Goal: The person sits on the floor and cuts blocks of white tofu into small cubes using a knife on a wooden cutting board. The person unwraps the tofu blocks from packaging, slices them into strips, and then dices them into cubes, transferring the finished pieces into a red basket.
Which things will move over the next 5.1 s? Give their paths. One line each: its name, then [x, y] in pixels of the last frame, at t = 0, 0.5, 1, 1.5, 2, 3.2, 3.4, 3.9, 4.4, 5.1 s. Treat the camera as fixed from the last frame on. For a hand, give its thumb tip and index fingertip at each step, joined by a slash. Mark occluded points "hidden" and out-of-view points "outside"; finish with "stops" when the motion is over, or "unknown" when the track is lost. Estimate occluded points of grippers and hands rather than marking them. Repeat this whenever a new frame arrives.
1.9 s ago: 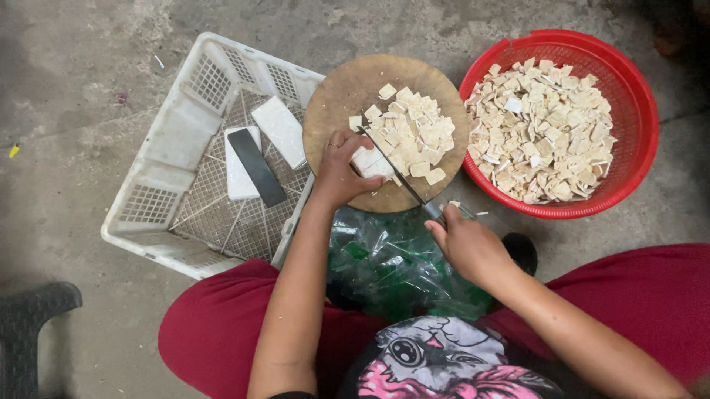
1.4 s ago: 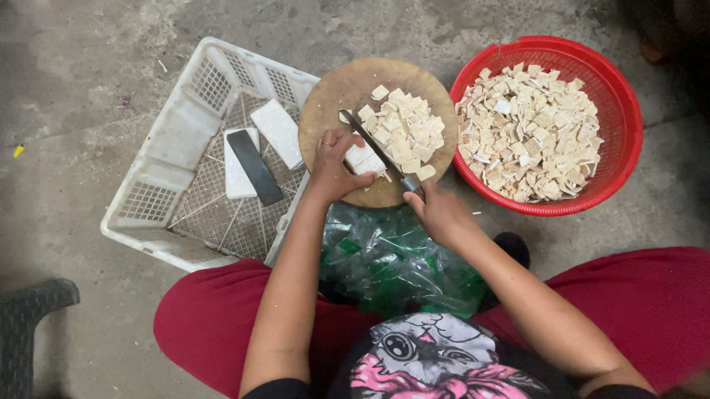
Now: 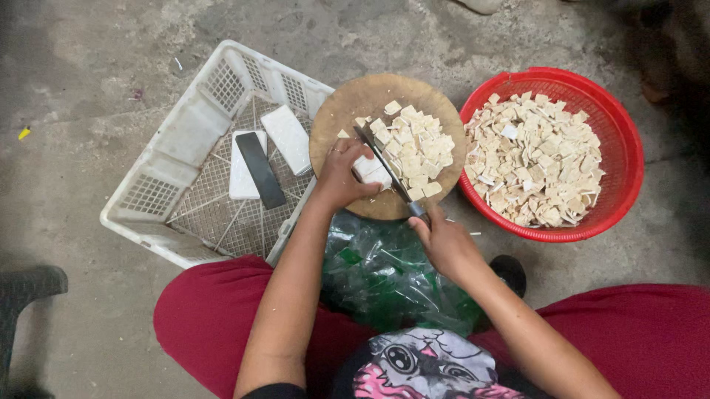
knife with dark blade and wooden handle: [396, 181] [408, 194] [391, 186] [400, 185] [392, 186] [390, 184] [395, 194] [402, 189] [394, 188] [392, 185]
right hand: [414, 220]/[430, 203] [430, 238]/[449, 238] [406, 223]/[424, 212] [420, 224]/[439, 226] [411, 224]/[427, 206] [406, 221]/[425, 214] [409, 229]/[430, 223] [422, 231]/[442, 230] [413, 226]/[434, 219] [411, 223]/[429, 209]

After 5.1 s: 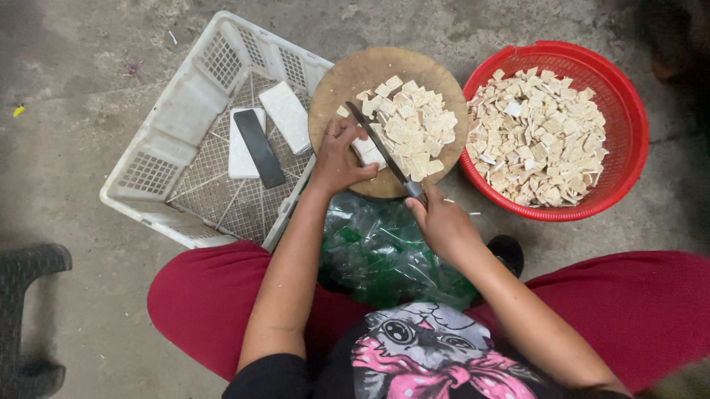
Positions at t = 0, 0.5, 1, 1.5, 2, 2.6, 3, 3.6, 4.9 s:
knife with dark blade and wooden handle: [390, 162] [385, 163] [393, 155] [401, 180] [390, 171] [399, 175] [391, 172] [396, 182] [395, 165]
right hand: [410, 201]/[429, 186] [404, 202]/[424, 194] [410, 187]/[426, 188] [428, 225]/[449, 222] [407, 212]/[429, 210] [420, 217]/[442, 216] [409, 214]/[428, 208] [413, 221]/[433, 221] [414, 202]/[431, 201]

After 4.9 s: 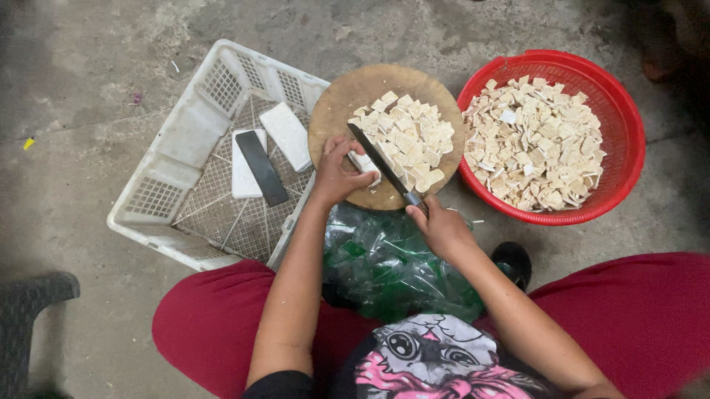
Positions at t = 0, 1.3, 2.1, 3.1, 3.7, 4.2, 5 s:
left hand: [374, 176]/[360, 156] [369, 194]/[339, 147] [374, 173]/[358, 148] [373, 177]/[363, 158] stops
right hand: [409, 209]/[427, 208] [406, 211]/[425, 213] [409, 213]/[430, 208] [418, 224]/[441, 220] [409, 212]/[429, 205] [400, 197]/[420, 196] [398, 208]/[421, 201]

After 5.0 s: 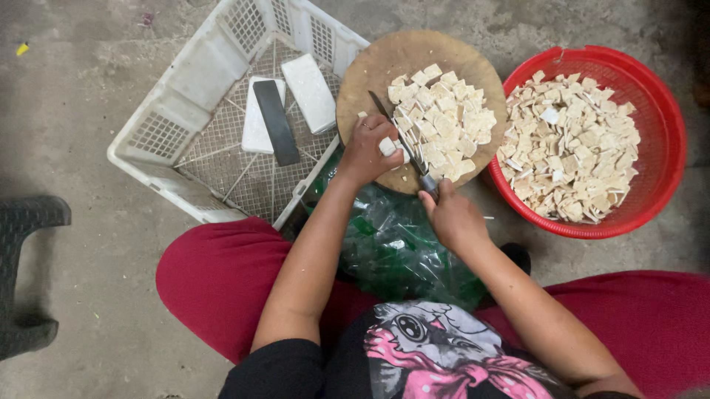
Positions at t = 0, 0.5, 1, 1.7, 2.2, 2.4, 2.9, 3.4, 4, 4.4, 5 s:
knife with dark blade and wooden handle: [408, 152] [419, 163] [412, 155] [420, 169] [421, 174] [408, 156] [421, 169] [410, 144] [405, 154] [414, 158] [403, 154]
right hand: [423, 194]/[446, 190] [435, 204]/[455, 204] [424, 195]/[446, 194] [437, 211]/[456, 211] [434, 215]/[459, 212] [422, 195]/[442, 194] [440, 214]/[463, 214] [424, 179]/[442, 184] [419, 192]/[441, 194] [429, 198]/[451, 199] [417, 190]/[436, 189]

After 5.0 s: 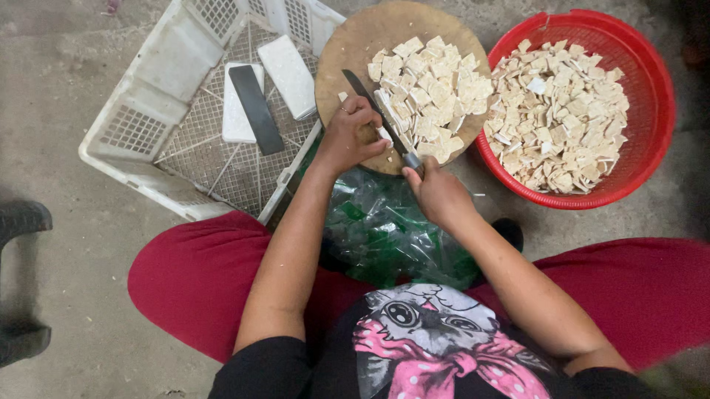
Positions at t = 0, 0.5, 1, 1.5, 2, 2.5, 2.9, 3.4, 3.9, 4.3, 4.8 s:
knife with dark blade and wooden handle: [390, 133] [400, 138] [399, 138] [402, 130] [500, 68] [495, 62] [467, 61] [446, 76] [448, 78] [458, 61] outside
pile of cut tofu pieces: [429, 94] [429, 94] [429, 94] [429, 94] [440, 82] [438, 71] [425, 80] [416, 75] [412, 75] [416, 55] outside
left hand: [386, 146]/[375, 126] [390, 146]/[374, 123] [387, 147]/[375, 125] [389, 140]/[377, 125] [461, 157]/[417, 81] [456, 125]/[393, 44] [450, 147]/[407, 56] [431, 117]/[420, 33] [416, 88]/[412, 23] [427, 67]/outside [639, 41]/outside
right hand: [407, 169]/[428, 167] [420, 181]/[442, 175] [413, 178]/[434, 165] [422, 170]/[435, 166] [517, 109]/[535, 106] [517, 102]/[531, 95] [494, 89]/[510, 87] [465, 103]/[475, 94] [463, 97]/[475, 96] [471, 81]/[483, 81] outside

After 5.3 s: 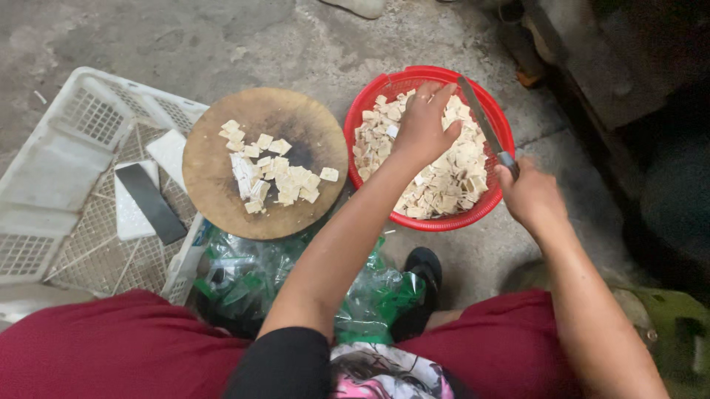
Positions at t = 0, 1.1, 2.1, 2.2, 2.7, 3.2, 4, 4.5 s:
knife with dark blade and wooden handle: [489, 133] [304, 207] [279, 212] [277, 212] [426, 173] [462, 172] [540, 192] [576, 215]
pile of cut tofu pieces: [277, 172] [264, 192] [258, 179] [256, 179] [410, 118] hidden hidden hidden
left hand: [454, 127]/[449, 87] [262, 179]/[256, 148] [264, 168]/[255, 161] [261, 165]/[252, 158] [429, 114]/[418, 99] [312, 154]/[271, 127] [318, 156]/[314, 142] [306, 208]/[241, 172]
right hand: [498, 164]/[517, 161] [323, 243]/[331, 217] [287, 252]/[298, 226] [282, 250]/[291, 222] [421, 224]/[438, 195] [461, 226]/[477, 196] [534, 260]/[545, 241] [561, 261]/[570, 243]

